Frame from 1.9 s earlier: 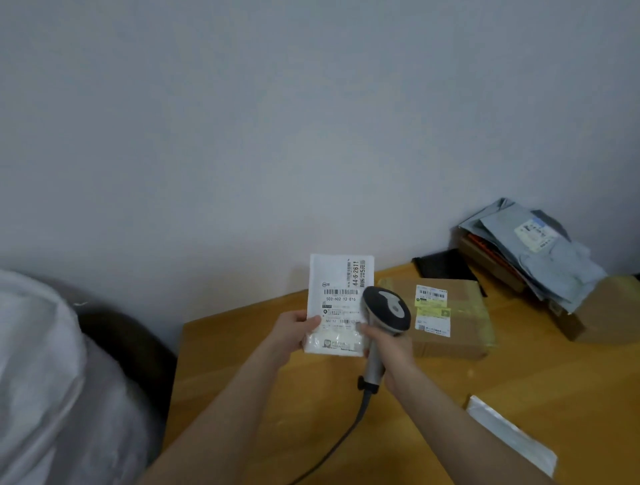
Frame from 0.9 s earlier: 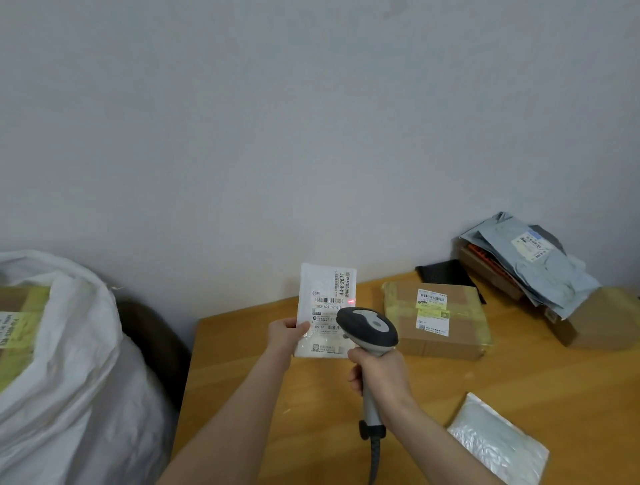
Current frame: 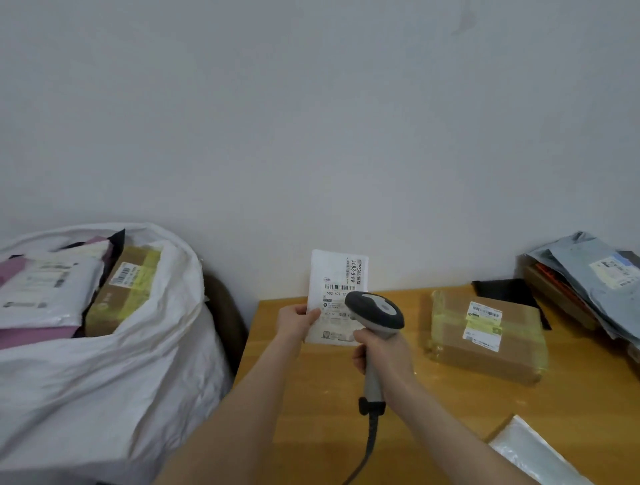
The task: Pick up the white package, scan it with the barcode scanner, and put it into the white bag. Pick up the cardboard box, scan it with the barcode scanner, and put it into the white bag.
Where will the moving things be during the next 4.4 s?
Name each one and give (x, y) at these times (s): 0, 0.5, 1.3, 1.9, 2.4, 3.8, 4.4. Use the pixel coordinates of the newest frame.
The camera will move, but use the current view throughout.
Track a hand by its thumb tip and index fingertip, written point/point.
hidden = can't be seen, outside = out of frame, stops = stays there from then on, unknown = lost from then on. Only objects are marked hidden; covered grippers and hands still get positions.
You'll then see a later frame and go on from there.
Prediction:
white mailer with shipping label: (337, 297) (180, 246) (22, 293) (72, 277) stops
cardboard box with yellow tape: (487, 334) (487, 334) (487, 334) (487, 334) (472, 321) (336, 308) (335, 325)
corded barcode scanner: (374, 328) (209, 254) (146, 271) (353, 315) (519, 338) (381, 310) (357, 346)
left hand: (317, 311)/(315, 309) (151, 263)/(153, 259) (49, 264)/(42, 235) (297, 289)/(306, 268) (439, 321)/(429, 306) (304, 317)/(299, 308) (299, 338)/(291, 325)
right hand: (355, 340)/(354, 343) (188, 265)/(189, 271) (130, 280)/(134, 279) (337, 314)/(336, 317) (500, 337)/(499, 342) (362, 314)/(370, 309) (338, 355)/(336, 357)

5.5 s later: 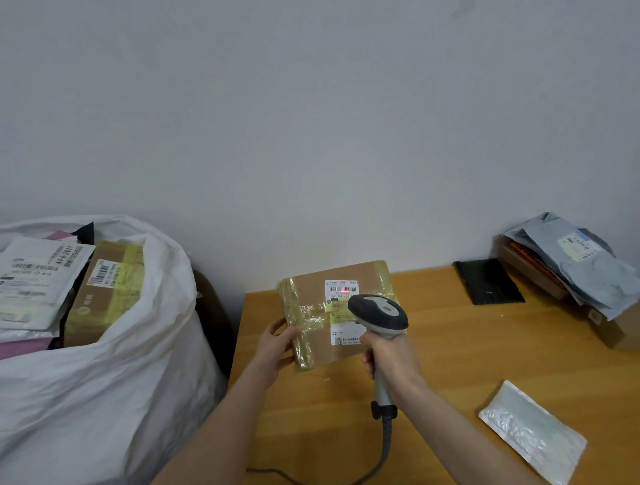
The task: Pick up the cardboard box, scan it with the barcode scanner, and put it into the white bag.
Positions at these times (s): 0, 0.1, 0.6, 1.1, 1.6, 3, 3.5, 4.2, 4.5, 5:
cardboard box with yellow tape: (335, 315) (335, 314) (284, 245) outside outside outside outside outside stops
corded barcode scanner: (379, 331) (378, 331) (349, 254) (96, 234) outside outside outside (0, 298) (39, 296) (63, 278)
large white sack: (105, 375) (105, 375) (105, 375) (105, 375) (105, 375) outside outside (11, 408) outside outside
left hand: (303, 333)/(290, 321) (302, 332)/(289, 321) (233, 264)/(230, 276) outside outside outside outside outside/(7, 357) outside outside
right hand: (362, 347)/(364, 351) (360, 346)/(362, 349) (324, 264)/(334, 260) (63, 255)/(76, 249) outside outside outside outside (4, 319)/(30, 308) (24, 302)/(70, 287)

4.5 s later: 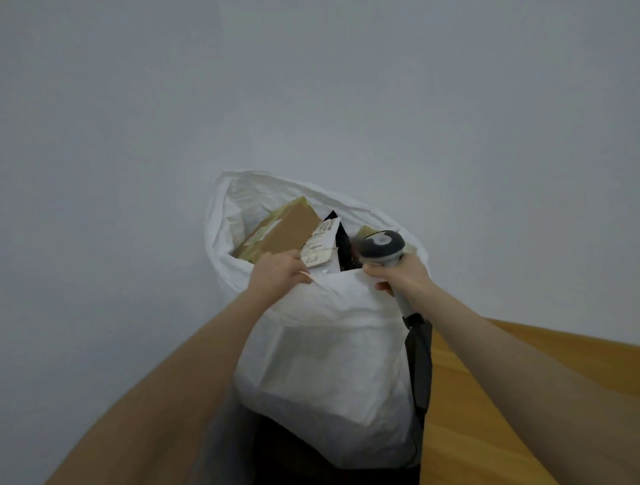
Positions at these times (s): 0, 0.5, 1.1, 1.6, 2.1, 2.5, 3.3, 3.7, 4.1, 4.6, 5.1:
corded barcode scanner: (385, 258) (382, 249) (451, 246) (449, 212) (405, 221) (392, 184) (445, 212) (436, 258) (444, 209) (452, 229) (472, 238)
large white sack: (325, 320) (317, 314) (328, 312) (329, 298) (316, 278) (308, 265) (319, 299) (327, 309) (334, 306) (331, 301) (329, 316)
left hand: (310, 275)/(306, 272) (265, 235)/(268, 241) (365, 226)/(363, 233) (391, 222)/(383, 231) (350, 204)/(348, 197) (339, 192)/(334, 174) (350, 168)/(354, 152) (405, 252)/(389, 253) (365, 288)/(355, 280) (346, 255)/(336, 249) (394, 284)/(385, 245)
right hand: (362, 268)/(373, 265) (360, 259)/(377, 257) (428, 245)/(442, 253) (428, 213)/(437, 222) (400, 234)/(404, 233) (387, 200)/(390, 194) (425, 216)/(435, 220) (416, 268)/(421, 268) (425, 230)/(432, 225) (432, 245)/(441, 246) (447, 245)/(461, 252)

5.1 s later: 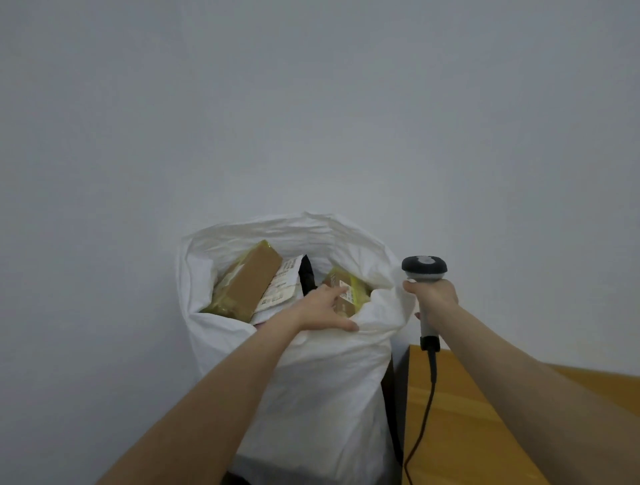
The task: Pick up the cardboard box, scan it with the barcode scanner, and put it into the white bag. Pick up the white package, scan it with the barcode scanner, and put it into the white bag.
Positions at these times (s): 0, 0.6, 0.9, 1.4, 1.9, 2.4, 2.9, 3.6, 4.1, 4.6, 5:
corded barcode scanner: (425, 279) (550, 365) outside outside outside outside outside outside outside outside outside
large white sack: (300, 360) (423, 386) stops
left hand: (356, 326)/(348, 288) (468, 320)/(476, 297) (580, 389)/(579, 357) outside outside outside outside outside outside outside outside
right hand: (404, 286)/(417, 292) (519, 349)/(521, 363) outside outside outside outside outside outside outside outside outside

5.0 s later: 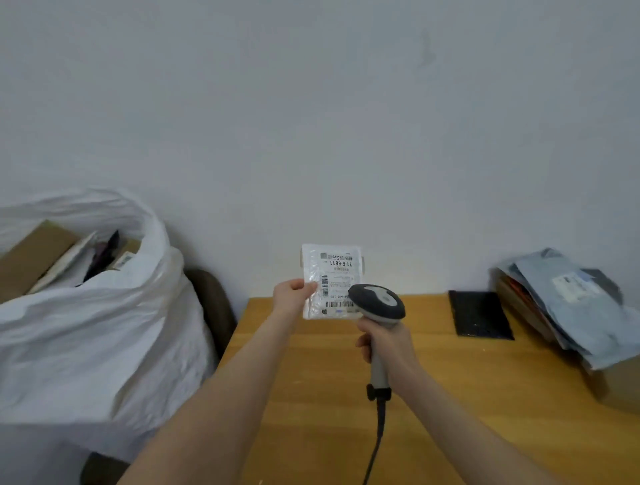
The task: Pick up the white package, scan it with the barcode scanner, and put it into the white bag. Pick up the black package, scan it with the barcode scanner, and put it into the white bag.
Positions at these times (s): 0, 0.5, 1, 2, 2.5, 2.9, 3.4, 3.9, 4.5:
small white bubble mailer: (332, 281) (159, 208) (67, 237) hidden hidden hidden hidden hidden hidden
black bubble mailer: (480, 314) (480, 314) (480, 314) (480, 314) (480, 314) (466, 315) (411, 378) (395, 368) (351, 304)
corded barcode scanner: (377, 318) (221, 224) (183, 228) (429, 292) (515, 329) (511, 330) (485, 352) (451, 367) (400, 332)
left hand: (315, 286)/(313, 285) (140, 213)/(142, 216) (52, 241)/(46, 243) (374, 267)/(375, 252) (472, 330)/(469, 304) (466, 333)/(463, 329) (434, 350)/(423, 329) (376, 340)/(373, 341) (333, 285)/(328, 274)
right hand: (354, 325)/(356, 332) (204, 235)/(203, 239) (171, 235)/(170, 238) (415, 292)/(412, 296) (499, 330)/(497, 331) (493, 330)/(493, 333) (467, 342)/(469, 352) (432, 360)/(435, 368) (379, 334)/(386, 335)

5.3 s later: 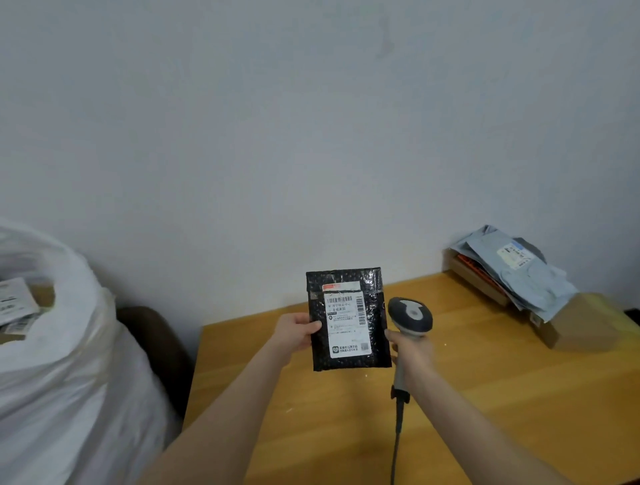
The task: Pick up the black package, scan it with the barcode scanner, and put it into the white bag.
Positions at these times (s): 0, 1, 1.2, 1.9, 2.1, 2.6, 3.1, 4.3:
black bubble mailer: (348, 319) (327, 332) (326, 332) (328, 334) (326, 333) (317, 323) (155, 264) outside
corded barcode scanner: (408, 329) (362, 356) (362, 357) (368, 359) (365, 358) (356, 337) (214, 276) (183, 279)
left hand: (319, 325)/(320, 323) (304, 337)/(303, 334) (303, 338)/(303, 336) (306, 339)/(304, 337) (304, 338)/(304, 337) (293, 331)/(295, 330) (109, 283)/(113, 284) (77, 246)/(85, 224)
right hand: (384, 334)/(391, 337) (344, 371)/(347, 376) (345, 375)/(348, 378) (348, 372)/(350, 376) (346, 375)/(348, 378) (336, 349)/(337, 353) (186, 295)/(188, 301) (162, 289)/(166, 290)

